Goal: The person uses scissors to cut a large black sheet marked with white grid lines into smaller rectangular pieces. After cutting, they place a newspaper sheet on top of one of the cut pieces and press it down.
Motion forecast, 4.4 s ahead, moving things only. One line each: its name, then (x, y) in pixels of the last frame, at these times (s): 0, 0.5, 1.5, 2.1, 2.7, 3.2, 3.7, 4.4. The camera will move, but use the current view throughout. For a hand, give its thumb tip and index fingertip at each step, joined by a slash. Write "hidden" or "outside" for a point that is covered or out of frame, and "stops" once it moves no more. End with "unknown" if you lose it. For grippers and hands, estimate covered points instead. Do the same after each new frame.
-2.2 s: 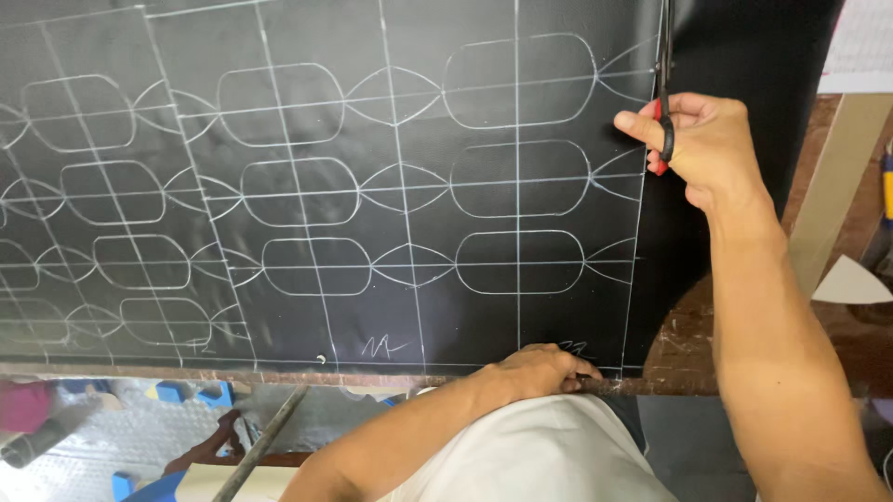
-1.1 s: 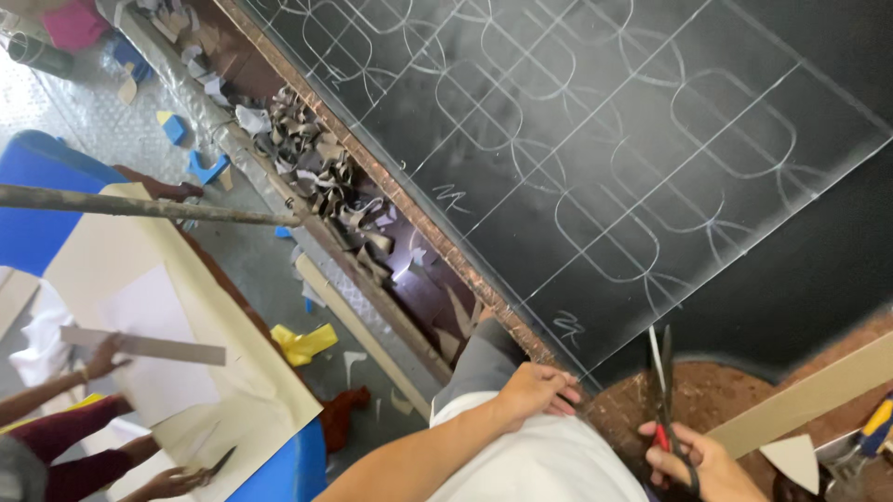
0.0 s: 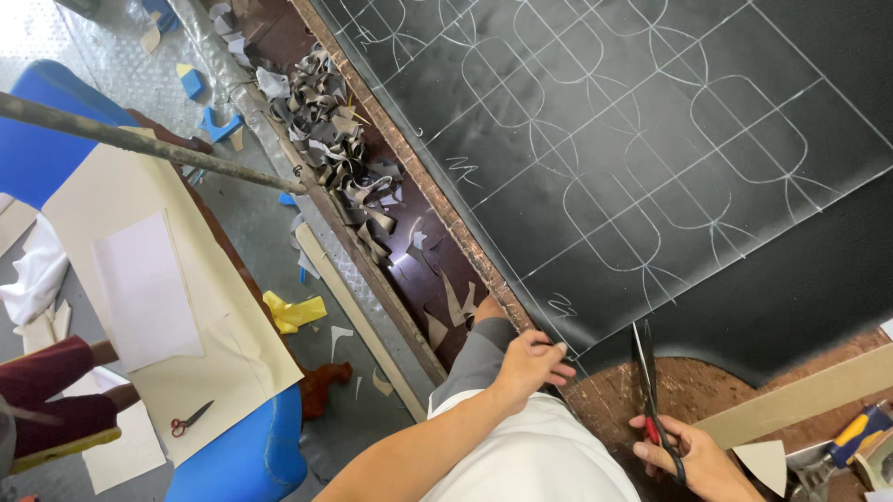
black scissors with red handle: (652, 404) (629, 415) (626, 412) (627, 411) (625, 407) (628, 418) (610, 412) (601, 404)
large black sheet with white grid lines: (593, 139) (601, 141) (608, 153) (612, 151) (606, 160) (614, 187) (612, 211) (612, 214)
left hand: (562, 345)/(555, 340) (567, 358)/(568, 365) (565, 353)/(567, 362) (565, 347)/(562, 351) (566, 355)/(565, 352) (564, 354)/(565, 361) stops
right hand: (633, 445)/(636, 428) (618, 465)/(625, 447) (623, 462)/(623, 438) (623, 461)/(626, 439) (620, 459)/(625, 438) (629, 472)/(626, 444) (610, 463)/(613, 439) (600, 457)/(610, 439)

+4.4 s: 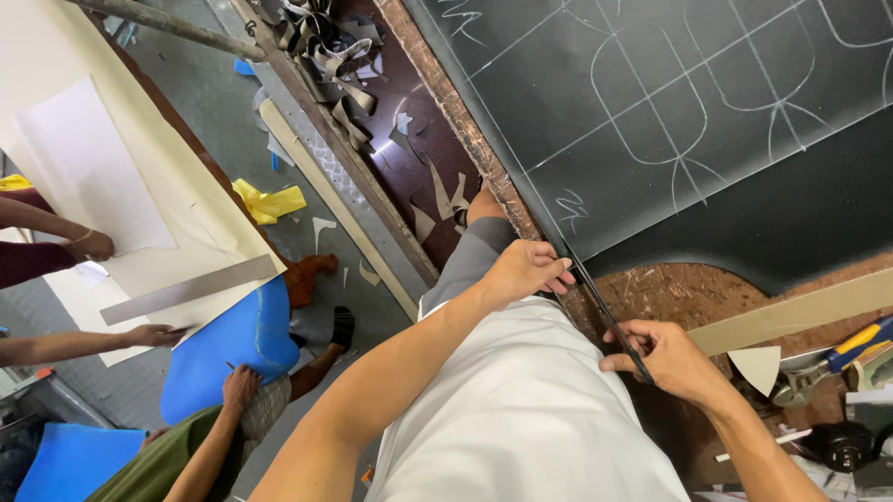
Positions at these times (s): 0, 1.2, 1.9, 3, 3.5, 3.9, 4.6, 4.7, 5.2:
black scissors with red handle: (604, 312) (605, 309) (607, 309) (606, 313) (599, 304) (596, 298) (589, 287) stops
large black sheet with white grid lines: (642, 91) (641, 109) (644, 95) (641, 86) (638, 93) (636, 91) (642, 69) (646, 51) (646, 29)
left hand: (567, 263)/(567, 270) (564, 253)/(565, 264) (564, 253)/(564, 264) (561, 249)/(559, 258) (560, 251)/(559, 259) (560, 253)/(557, 261) (551, 224)/(545, 236) (545, 209)/(542, 220) (541, 215)/(535, 224)
right hand: (598, 365)/(608, 346) (599, 361)/(607, 340) (601, 362)/(611, 346) (600, 363)/(609, 347) (589, 355)/(601, 336) (584, 347)/(595, 330) (577, 329)/(588, 313) stops

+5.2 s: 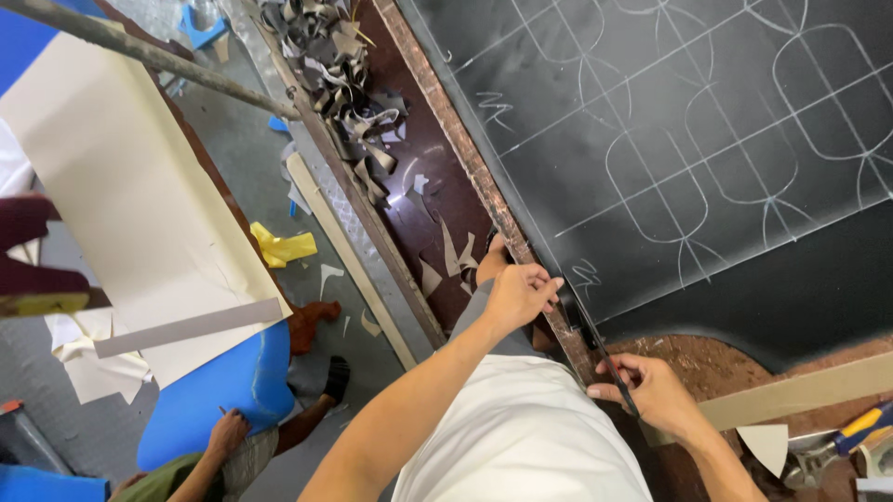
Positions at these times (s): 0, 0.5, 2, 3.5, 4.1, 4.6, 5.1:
black scissors with red handle: (601, 350) (592, 333) (571, 292) (597, 296) (595, 290) (592, 289) (588, 287)
large black sheet with white grid lines: (656, 132) (646, 175) (576, 163) (533, 123) (554, 113) (544, 119) (546, 122)
left hand: (560, 281)/(552, 289) (558, 284)/(551, 292) (552, 287)/(544, 295) (492, 199)/(497, 199) (508, 193)/(511, 210) (512, 201)/(512, 218) (510, 203)/(508, 219)
right hand: (590, 394)/(600, 380) (581, 379)/(590, 363) (561, 333)/(570, 322) (593, 342)/(593, 324) (602, 340)/(601, 321) (598, 337)/(596, 319) (596, 339)/(592, 321)

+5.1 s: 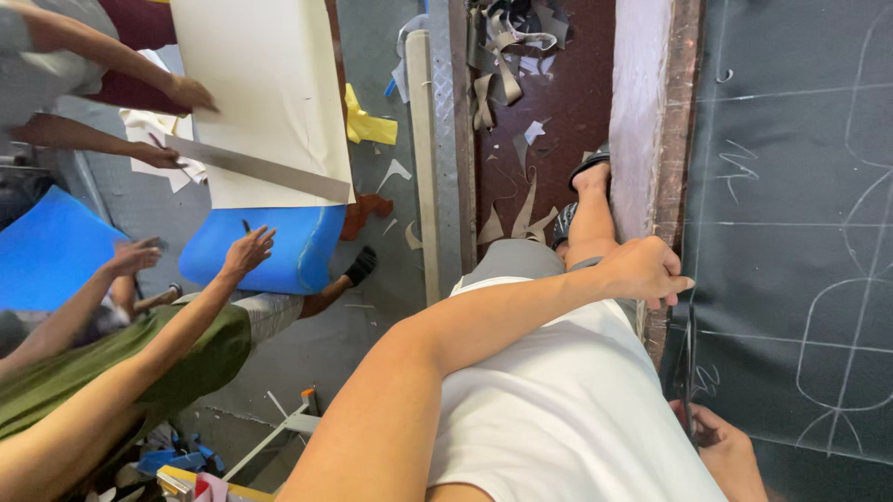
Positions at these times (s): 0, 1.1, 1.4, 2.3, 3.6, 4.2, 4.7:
black scissors with red handle: (689, 376) (691, 376) (694, 373) (701, 329) (712, 274) (708, 273) (707, 250)
large black sheet with white grid lines: (798, 230) outside outside outside (872, 154) (891, 136) (883, 147)
left hand: (688, 284)/(671, 295) (680, 296)/(669, 300) (681, 296)/(671, 299) (677, 298)/(665, 301) (682, 236)/(675, 245) (695, 182)/(679, 189) (701, 177)/(684, 190)
right hand: (670, 430)/(672, 407) (661, 417)/(671, 404) (662, 413)/(671, 399) (664, 364)/(675, 354) (679, 313)/(688, 304) (679, 306)/(691, 296) (679, 284)/(689, 276)

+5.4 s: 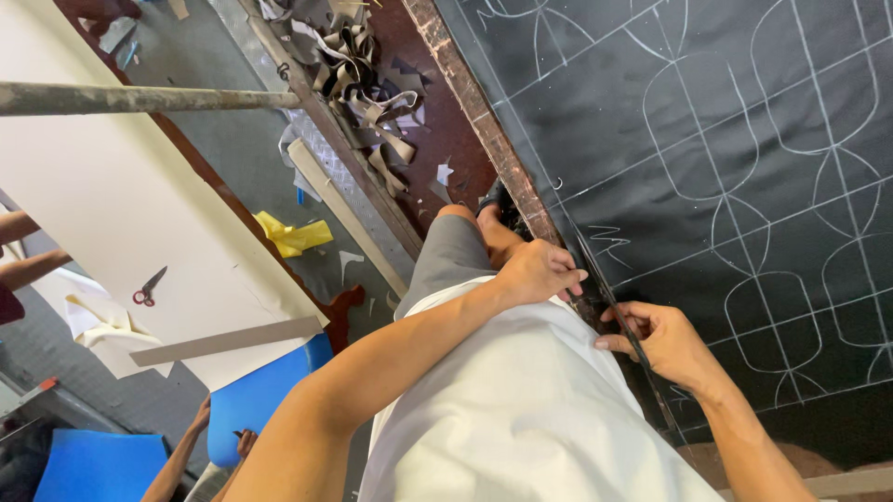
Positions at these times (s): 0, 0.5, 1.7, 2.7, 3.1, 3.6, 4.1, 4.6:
black scissors with red handle: (613, 304) (599, 278) (571, 227) (554, 191) (556, 190) (572, 205) (569, 202) (565, 195)
large black sheet with white grid lines: (705, 202) (700, 190) (699, 177) (623, 106) (601, 61) outside outside outside
left hand: (585, 274)/(579, 283) (583, 278)/(574, 285) (574, 281)/(570, 284) (568, 271)/(564, 273) (471, 142)/(478, 129) (473, 96)/(482, 102) (491, 97)/(490, 104) (510, 118)/(513, 130)
right hand: (595, 345)/(605, 327) (582, 324)/(589, 302) (555, 269)/(565, 253) (543, 237)/(548, 222) (544, 238)/(551, 223) (561, 247)/(568, 229) (558, 243)/(565, 225) (554, 237)/(562, 224)

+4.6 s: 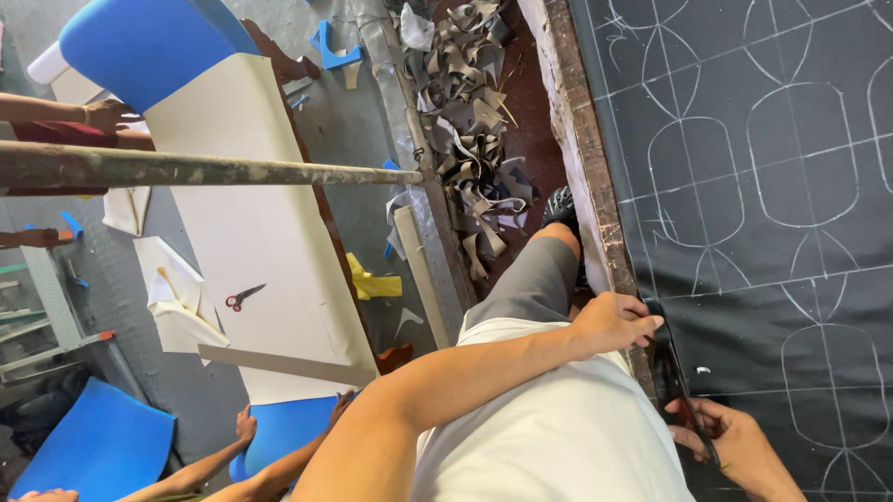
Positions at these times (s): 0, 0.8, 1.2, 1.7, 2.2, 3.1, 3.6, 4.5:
black scissors with red handle: (684, 390) (678, 370) (675, 367) (671, 339) (666, 302) (650, 237) (636, 182) (631, 163)
large black sheet with white grid lines: (754, 237) (806, 298) (804, 297) (809, 295) (808, 289) (807, 267) (804, 258) (714, 109)
left hand: (658, 320)/(652, 322) (652, 323)/(646, 333) (652, 323)/(643, 333) (650, 325)/(640, 333) (643, 327)/(637, 333) (643, 332)/(631, 336) (642, 335)/(635, 334) (596, 198)/(602, 200)
right hand: (667, 428)/(673, 413) (660, 416)/(667, 395) (654, 409)/(663, 395) (647, 379)/(657, 366) (642, 342)/(653, 338) (621, 268)/(633, 264) (610, 224)/(621, 220) (610, 200)/(618, 197)

